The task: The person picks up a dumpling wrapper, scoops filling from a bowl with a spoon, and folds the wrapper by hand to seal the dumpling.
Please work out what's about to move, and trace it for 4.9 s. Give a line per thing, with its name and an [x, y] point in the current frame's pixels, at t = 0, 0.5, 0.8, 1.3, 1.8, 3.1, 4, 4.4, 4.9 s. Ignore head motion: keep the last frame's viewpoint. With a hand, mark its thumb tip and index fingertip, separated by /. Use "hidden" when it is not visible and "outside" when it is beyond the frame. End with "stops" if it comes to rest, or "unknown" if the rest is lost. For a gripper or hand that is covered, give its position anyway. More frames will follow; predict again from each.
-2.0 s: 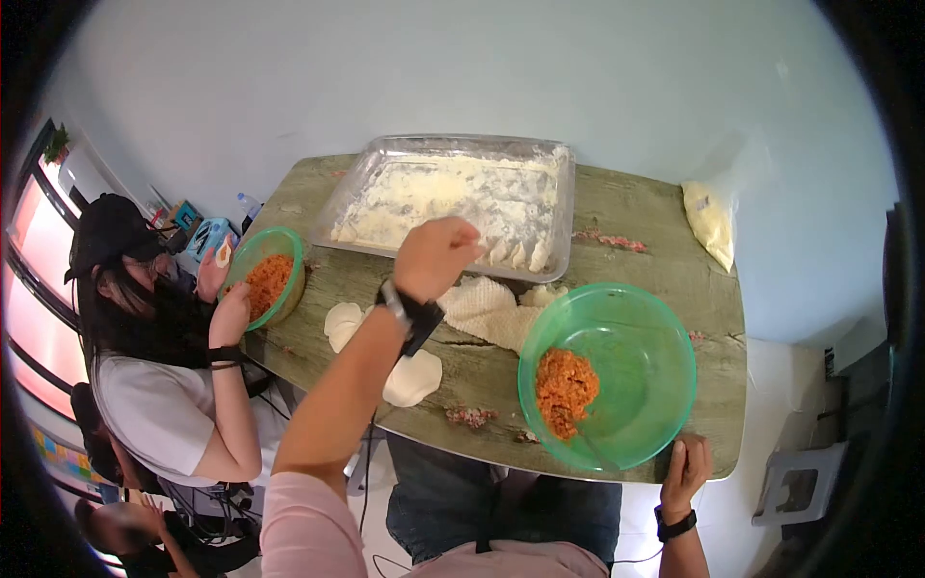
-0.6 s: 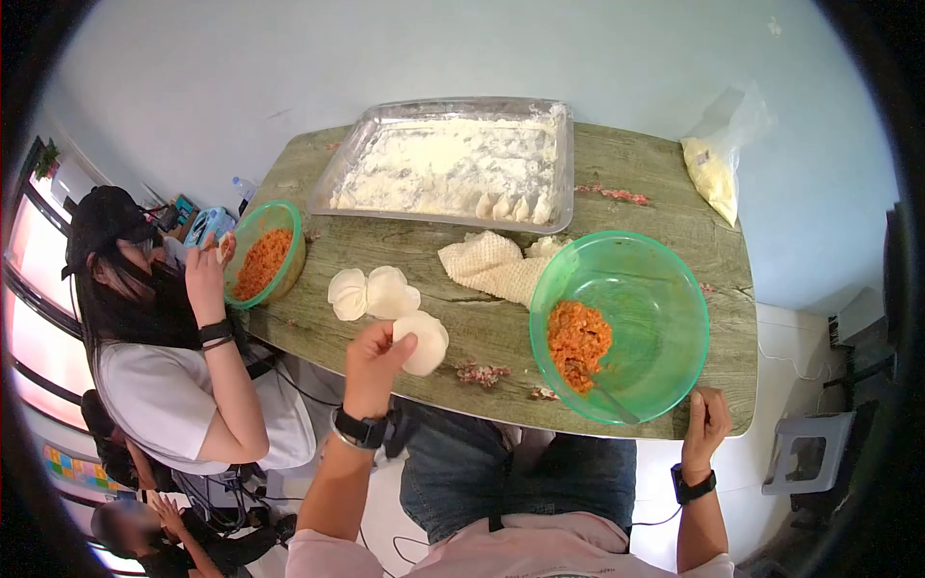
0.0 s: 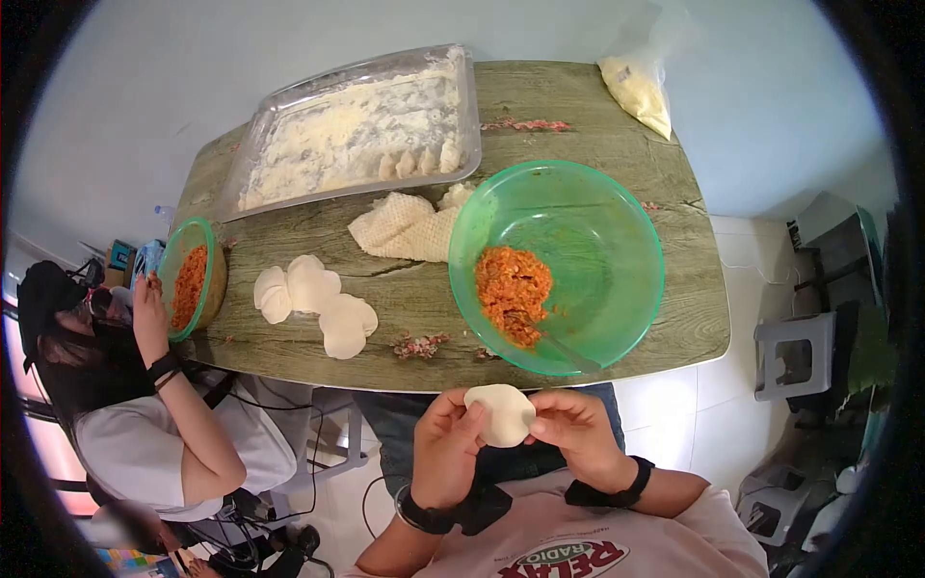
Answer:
round white dumpling wrapper: [500, 415] [534, 406] [537, 413] [522, 420] [527, 431] [540, 414] [541, 419] [552, 417] [550, 426]
round white dumpling wrapper: [500, 415] [531, 406] [534, 412] [522, 420] [527, 431] [535, 414] [514, 408] [480, 406] [379, 363]
left hand: [474, 408]/[484, 395] [530, 443]/[524, 398] [538, 445]/[531, 401] [503, 424]/[513, 399] [517, 428]/[517, 405] [536, 438]/[531, 413] [485, 417]/[501, 400] [437, 404]/[462, 383] [370, 361]/[363, 340]
right hand: [535, 424]/[521, 408] [533, 428]/[529, 420] [543, 424]/[533, 419] [567, 414]/[558, 396] [558, 417]/[537, 406] [549, 427]/[543, 422] [555, 430]/[555, 420] [598, 409]/[583, 408] [567, 420]/[565, 395]

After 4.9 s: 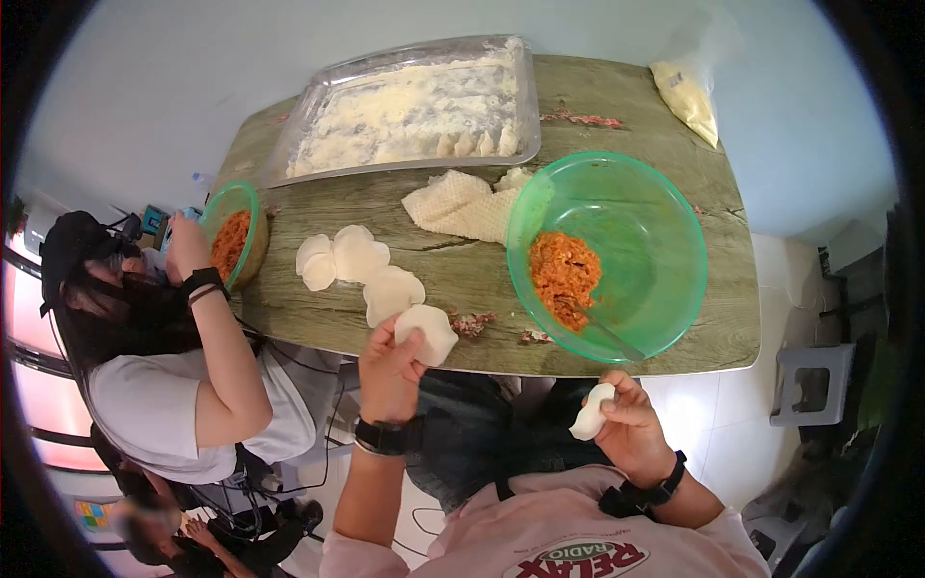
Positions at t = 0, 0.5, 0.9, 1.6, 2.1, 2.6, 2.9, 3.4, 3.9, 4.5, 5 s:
round white dumpling wrapper: [591, 412] [587, 410] [586, 411] [583, 413] [587, 414] [590, 413] [587, 413] [584, 414] [583, 416] [553, 428] [535, 413]
round white dumpling wrapper: [426, 335] [379, 309] [383, 312] [366, 275] [382, 286] [379, 285] [378, 284] [362, 292] [364, 255] stops
left hand: [416, 333]/[410, 312] [370, 306]/[357, 293] [378, 312]/[365, 300] [362, 280]/[357, 264] [384, 289]/[382, 261] [407, 298]/[407, 286] [385, 298]/[381, 292] [367, 304]/[365, 289] [358, 249]/[354, 236] [532, 445]/[553, 381] [522, 406]/[540, 376]
right hand: [607, 408]/[607, 383] [600, 402]/[600, 383] [602, 401]/[603, 382] [598, 401]/[596, 387] [603, 400]/[600, 391] [604, 401]/[604, 389] [602, 401]/[603, 392] [598, 402]/[595, 391] [599, 404]/[598, 392] [566, 426]/[553, 400] [645, 389]/[659, 341]

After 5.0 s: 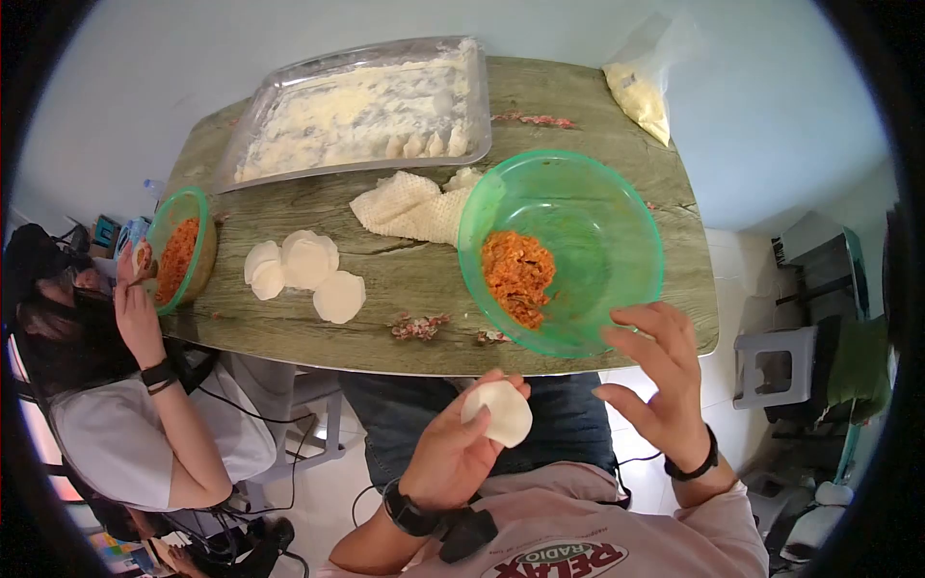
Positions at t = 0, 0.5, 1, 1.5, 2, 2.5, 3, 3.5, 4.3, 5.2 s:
round white dumpling wrapper: [499, 413] [492, 406] [495, 399] [515, 380] [518, 378] [524, 379] [516, 380] [526, 365] [535, 368] [544, 374]
metal spoon: [571, 331] [567, 305] [567, 293] [575, 303] [582, 311] [590, 320] [601, 312] [625, 312] [589, 394] [577, 378]
left hand: [486, 407]/[500, 376] [483, 418]/[495, 393] [486, 414]/[496, 388] [498, 400]/[513, 358] [498, 398]/[516, 358] [503, 401]/[521, 357] [496, 392]/[511, 357] [498, 368]/[522, 336] [481, 360]/[532, 337] [461, 361]/[546, 342]
right hand: [611, 381]/[622, 333] [595, 328]/[587, 307] [605, 308]/[605, 289] [605, 317]/[606, 297] [620, 315]/[614, 307] [633, 320]/[624, 315] [651, 275]/[637, 298] [685, 287]/[664, 303] [642, 432]/[642, 409] [615, 427]/[614, 412]

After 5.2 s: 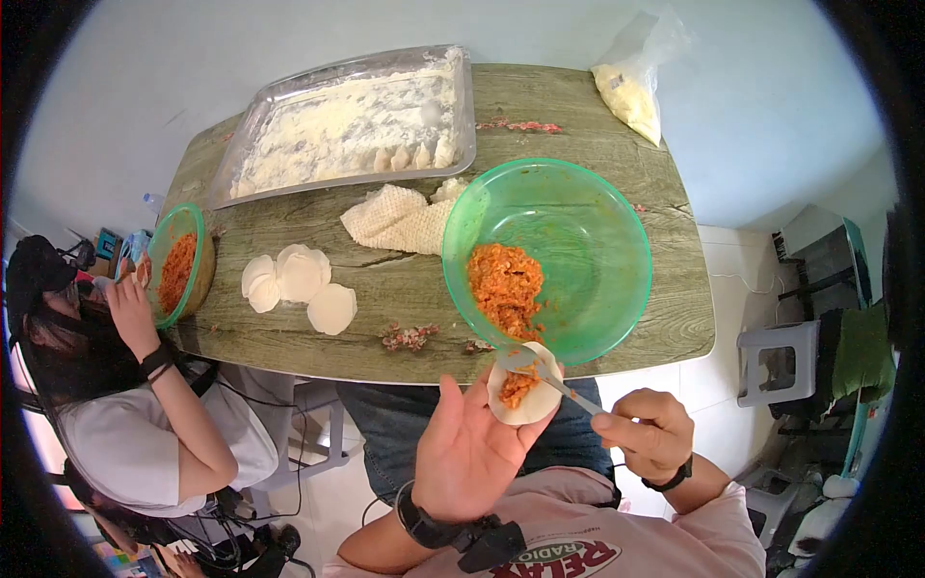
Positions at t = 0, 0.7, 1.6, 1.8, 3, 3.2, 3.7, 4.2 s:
round white dumpling wrapper: [523, 384] [507, 380] [505, 377] [504, 375] [517, 379] stops
metal spoon: [561, 387] [571, 376] [584, 371] [584, 390] [578, 390] [582, 388] [582, 392] [588, 386]
left hand: [440, 373]/[527, 352] [433, 370]/[505, 347] [434, 370]/[504, 348] [436, 369]/[499, 345] [460, 376]/[512, 345] [457, 375]/[513, 346] [470, 381]/[517, 350] [476, 379]/[518, 349]
right hand: [599, 436]/[595, 422] [613, 417]/[612, 405] [617, 416]/[617, 407] [624, 431]/[630, 418] [611, 438]/[617, 416] [617, 437]/[626, 413] [630, 433]/[630, 409] [632, 429]/[634, 405]

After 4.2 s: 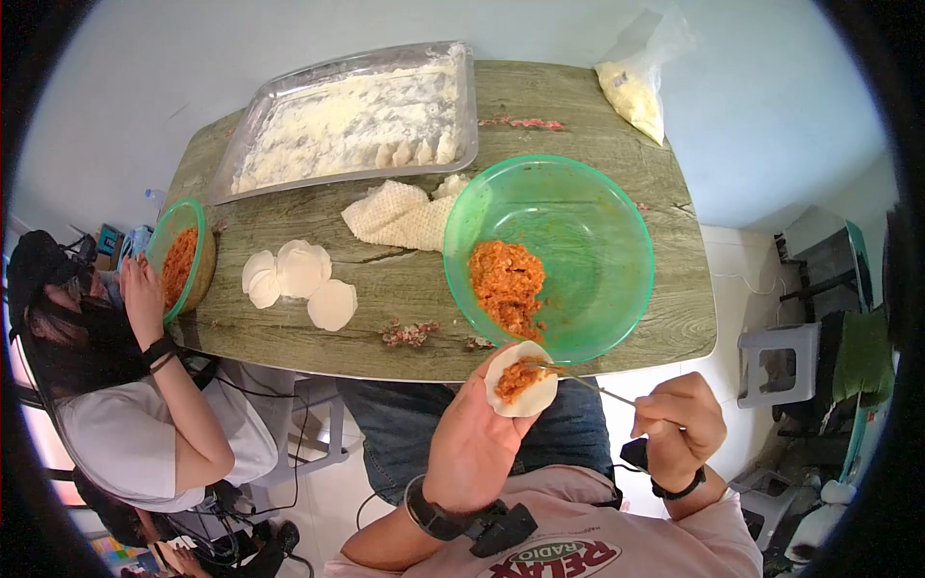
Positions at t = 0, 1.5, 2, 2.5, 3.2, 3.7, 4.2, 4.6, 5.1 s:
round white dumpling wrapper: [520, 380] [534, 413] [535, 424] [535, 431] [536, 437] [535, 436] [533, 438] [533, 439] [549, 435]
metal spoon: [588, 384] [545, 339] stops
left hand: [475, 376]/[518, 347] [548, 452]/[538, 384] [537, 445]/[537, 399] [539, 455]/[540, 408] [545, 450]/[549, 411] [546, 446]/[547, 412] [550, 442]/[541, 401] [551, 443]/[541, 398] [553, 445]/[553, 411]
right hand: [632, 428]/[635, 404] [558, 428]/[555, 415] [562, 438]/[567, 403] [566, 428]/[569, 411] [564, 429]/[569, 417] [560, 428]/[568, 415] [559, 432]/[564, 418] [557, 434]/[563, 418] [552, 451]/[543, 404]

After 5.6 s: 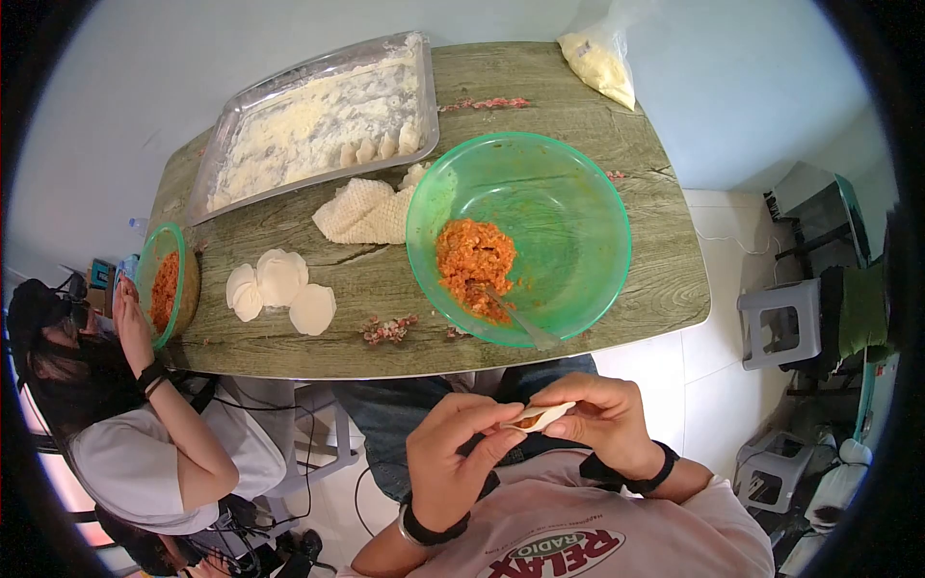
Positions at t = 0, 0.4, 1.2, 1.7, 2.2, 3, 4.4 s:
round white dumpling wrapper: [541, 418] [541, 419] [543, 421] [545, 421] [547, 421] [544, 419] [504, 427]
left hand: [517, 434]/[512, 405] [512, 428]/[507, 416] [520, 429]/[512, 415] [526, 428]/[517, 414] [530, 426]/[519, 417] [539, 435]/[524, 404] [472, 405]/[510, 391]
right hand: [549, 428]/[536, 395] [547, 431]/[536, 399] [536, 439]/[525, 404] [533, 439]/[526, 396] [530, 438]/[524, 392] [528, 431]/[523, 379] [527, 417]/[517, 402]

